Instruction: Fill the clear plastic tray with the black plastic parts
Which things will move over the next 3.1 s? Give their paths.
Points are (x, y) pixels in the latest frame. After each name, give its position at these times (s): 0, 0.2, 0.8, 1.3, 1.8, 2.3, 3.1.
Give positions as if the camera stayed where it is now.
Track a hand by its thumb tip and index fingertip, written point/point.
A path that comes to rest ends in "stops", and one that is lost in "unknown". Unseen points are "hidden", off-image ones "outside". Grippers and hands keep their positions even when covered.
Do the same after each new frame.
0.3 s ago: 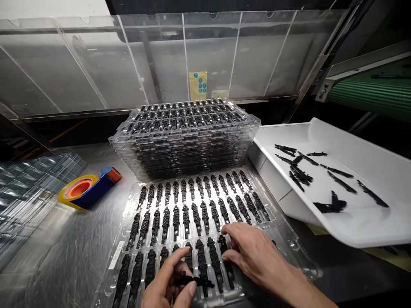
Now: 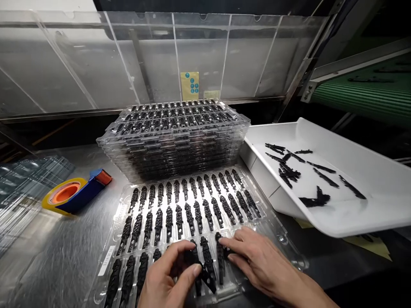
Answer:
black plastic part: (220, 257) (222, 259) (237, 255) (237, 255) (237, 255) (237, 255) hidden
black plastic part: (202, 271) (203, 279) (252, 243) (254, 253) (247, 251) (247, 247) (245, 249)
left hand: (200, 264)/(196, 249) (202, 261)/(200, 245) (227, 244)/(230, 228) (221, 244)/(229, 242) (216, 245)/(216, 253) (217, 239)/(219, 232) (233, 242)/(239, 235)
right hand: (236, 255)/(223, 246) (239, 256)/(226, 251) (252, 236)/(250, 246) (251, 235)/(255, 251) (243, 238)/(250, 249) (247, 236)/(251, 246) (260, 213)/(253, 216)

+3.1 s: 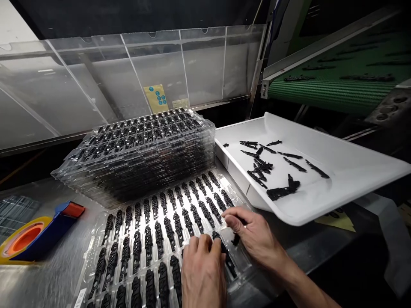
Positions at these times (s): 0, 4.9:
black plastic part: (237, 237) (247, 261)
left hand: (214, 250)/(219, 242) (220, 229)/(221, 245)
right hand: (229, 217)/(226, 220) (265, 260)/(268, 258)

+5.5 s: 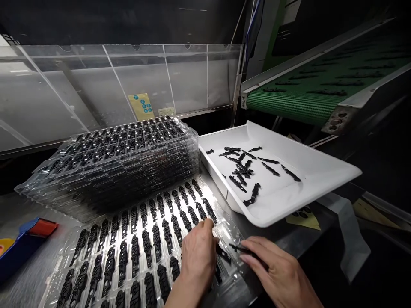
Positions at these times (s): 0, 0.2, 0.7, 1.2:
black plastic part: (244, 251) (235, 241) (231, 245) (233, 248)
black plastic part: (222, 252) (221, 255) (225, 260) (226, 261)
left hand: (210, 239)/(213, 231) (212, 237)/(221, 234) (211, 239)/(218, 241) (217, 236)/(224, 237)
right hand: (249, 253)/(240, 241) (241, 248)/(235, 243) (246, 259)/(231, 250) (248, 263)/(236, 264)

